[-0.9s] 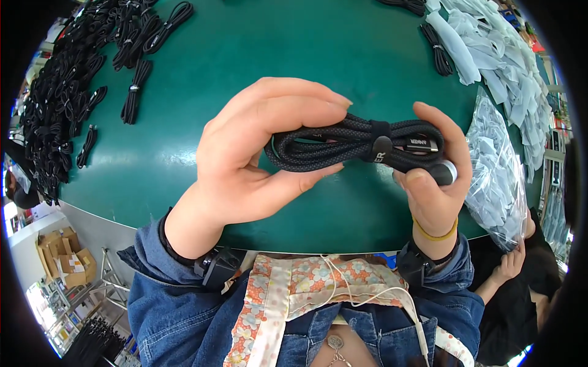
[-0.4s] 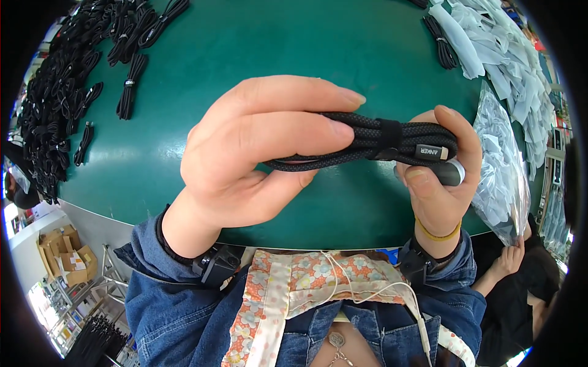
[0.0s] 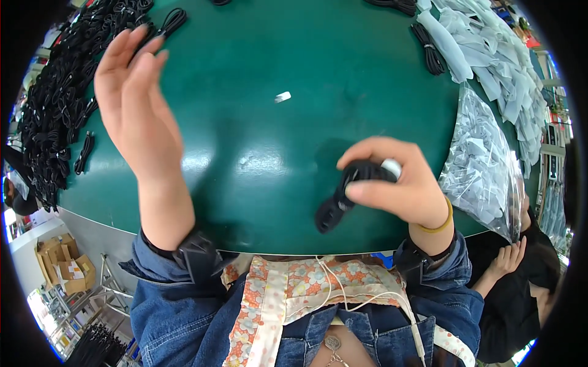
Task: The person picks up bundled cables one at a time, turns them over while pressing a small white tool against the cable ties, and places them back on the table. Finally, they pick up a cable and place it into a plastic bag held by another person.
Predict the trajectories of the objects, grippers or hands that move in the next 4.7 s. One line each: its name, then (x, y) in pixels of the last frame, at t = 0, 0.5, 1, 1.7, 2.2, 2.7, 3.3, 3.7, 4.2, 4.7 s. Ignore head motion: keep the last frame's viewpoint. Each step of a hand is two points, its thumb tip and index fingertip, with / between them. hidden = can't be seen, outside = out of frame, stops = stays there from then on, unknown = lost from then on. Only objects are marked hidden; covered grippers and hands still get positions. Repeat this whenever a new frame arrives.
bundled black braided cable: (345, 195) (387, 6) stops
bundled black braided cable: (155, 81) (165, 74) (327, 123) (338, 134) (335, 132) (338, 135) (346, 150) (353, 164) (342, 156) hidden
small white-capped tool: (390, 169) (422, 137) (400, 161) (431, 176) (429, 173) (428, 170) (428, 168) (429, 162) (444, 158) (379, 113)
left hand: (147, 55)/(134, 28) (167, 87)/(154, 64) (310, 140)/(294, 60) (306, 176)/(291, 73) (305, 179)/(288, 74) (308, 202)/(285, 88) (312, 191)/(297, 138) (340, 216)/(354, 151) (351, 174)/(344, 166) unknown
right hand: (364, 183)/(357, 142) (391, 123)/(396, 90) (358, 165)/(371, 103) (387, 177)/(402, 115) (386, 177)/(400, 116) (387, 171)/(400, 112) (387, 165)/(408, 108) (381, 160)/(403, 117) (405, 138)/(423, 133) (354, 110)/(368, 84)

